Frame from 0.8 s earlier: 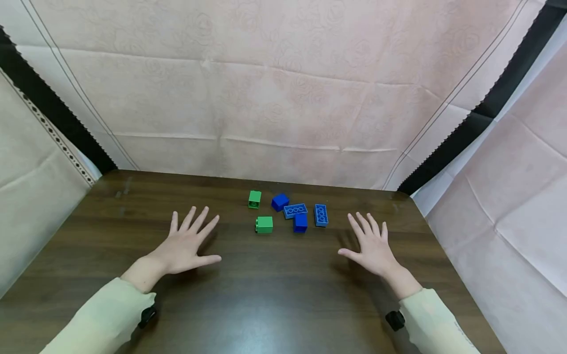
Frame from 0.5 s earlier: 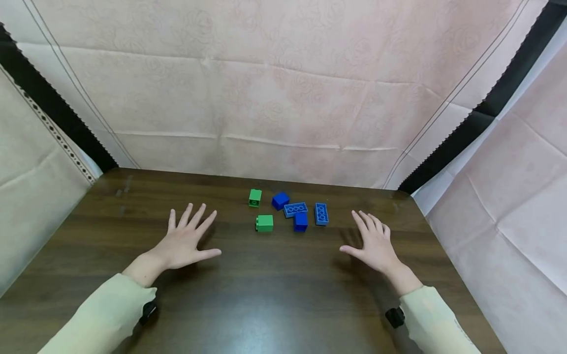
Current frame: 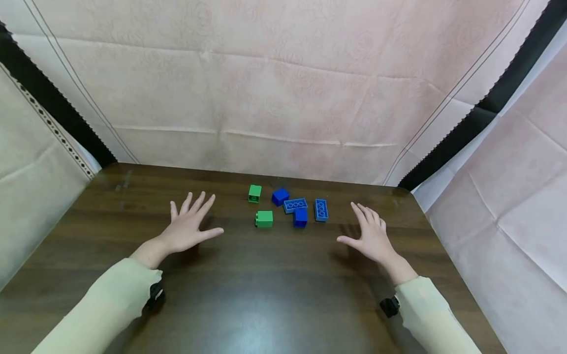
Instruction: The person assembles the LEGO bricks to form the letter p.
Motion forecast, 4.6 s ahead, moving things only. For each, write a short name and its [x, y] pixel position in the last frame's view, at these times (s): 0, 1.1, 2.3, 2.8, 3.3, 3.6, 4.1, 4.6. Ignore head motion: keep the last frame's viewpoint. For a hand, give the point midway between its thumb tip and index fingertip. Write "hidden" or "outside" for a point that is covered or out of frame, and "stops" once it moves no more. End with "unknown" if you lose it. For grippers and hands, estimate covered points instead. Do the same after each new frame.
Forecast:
green square LEGO brick: [254, 194] [254, 194] [256, 190] [253, 192] [245, 202] [241, 210] [239, 220] [244, 228]
green square LEGO brick: [264, 219] [264, 219] [264, 221] [264, 225] [270, 226] [275, 226] [282, 229] [295, 229]
left hand: [216, 212] [235, 181] [255, 188] [251, 192] [242, 200] [237, 210] [236, 221] [239, 230]
right hand: [343, 220] [286, 202] [261, 222] [261, 226] [267, 227] [273, 228] [278, 230] [290, 230]

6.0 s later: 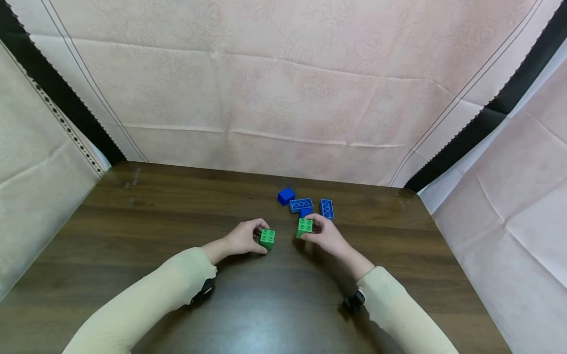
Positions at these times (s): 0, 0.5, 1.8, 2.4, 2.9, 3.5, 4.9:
green square LEGO brick: [268, 239] [268, 239] [278, 245] stops
green square LEGO brick: [305, 228] [298, 226] [284, 230] [283, 234] stops
right hand: [300, 228] [294, 225] [280, 231] stops

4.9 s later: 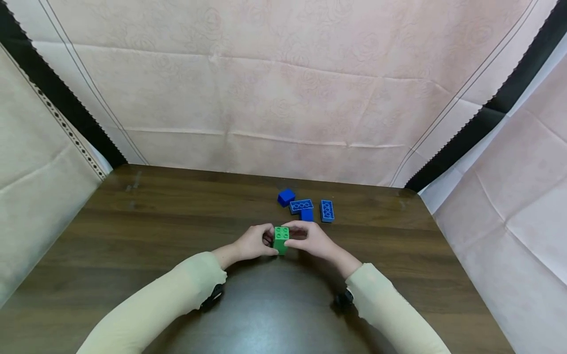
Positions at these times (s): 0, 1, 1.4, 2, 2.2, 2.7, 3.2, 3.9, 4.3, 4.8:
light blue long LEGO brick: [327, 211] [327, 211] [327, 211] [326, 210] [326, 209] [326, 210] [332, 208] [334, 205] [323, 206] [315, 207]
right hand: [280, 236] [303, 216] [331, 201] [325, 210] [325, 211] [327, 212] [332, 210] [332, 205] [325, 206] [316, 206]

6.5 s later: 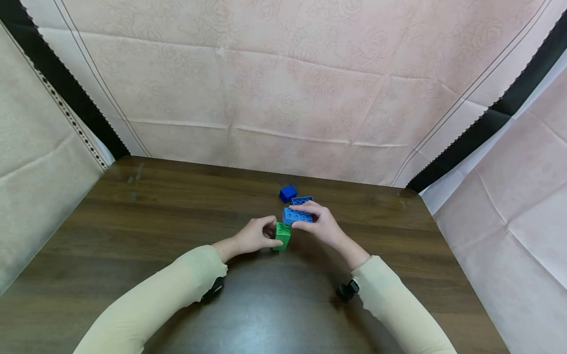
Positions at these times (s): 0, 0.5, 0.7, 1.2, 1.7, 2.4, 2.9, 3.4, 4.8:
light blue long LEGO brick: [298, 217] [293, 224] stops
right hand: [289, 215] [283, 223] [283, 223] [282, 226] [280, 225] [278, 225] [282, 227] [286, 226] [309, 215]

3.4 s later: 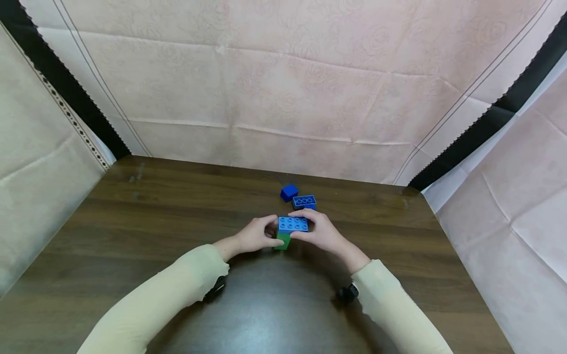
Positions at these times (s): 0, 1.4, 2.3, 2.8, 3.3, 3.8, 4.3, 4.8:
dark blue square LEGO brick: [307, 217] [307, 217] [310, 214] [311, 211] [313, 215] [313, 215] [314, 211] [313, 204]
right hand: [287, 225] [310, 214] [309, 209] [309, 211] [314, 213] [313, 213] [313, 209] [312, 203]

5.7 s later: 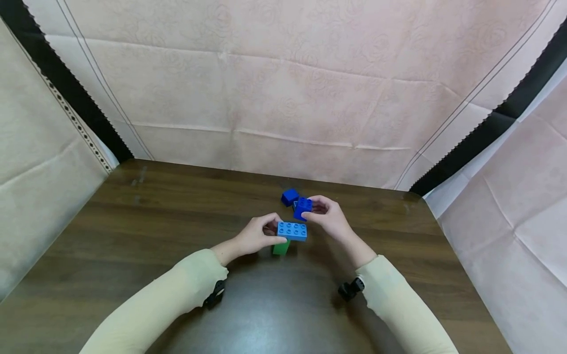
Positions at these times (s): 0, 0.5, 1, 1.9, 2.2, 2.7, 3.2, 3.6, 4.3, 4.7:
dark blue square LEGO brick: [302, 207] [294, 213] [289, 217] [288, 222] stops
right hand: [302, 207] [292, 212] [287, 216] [286, 222] [285, 222] [283, 218] [283, 221] [283, 220] [289, 217] [291, 217]

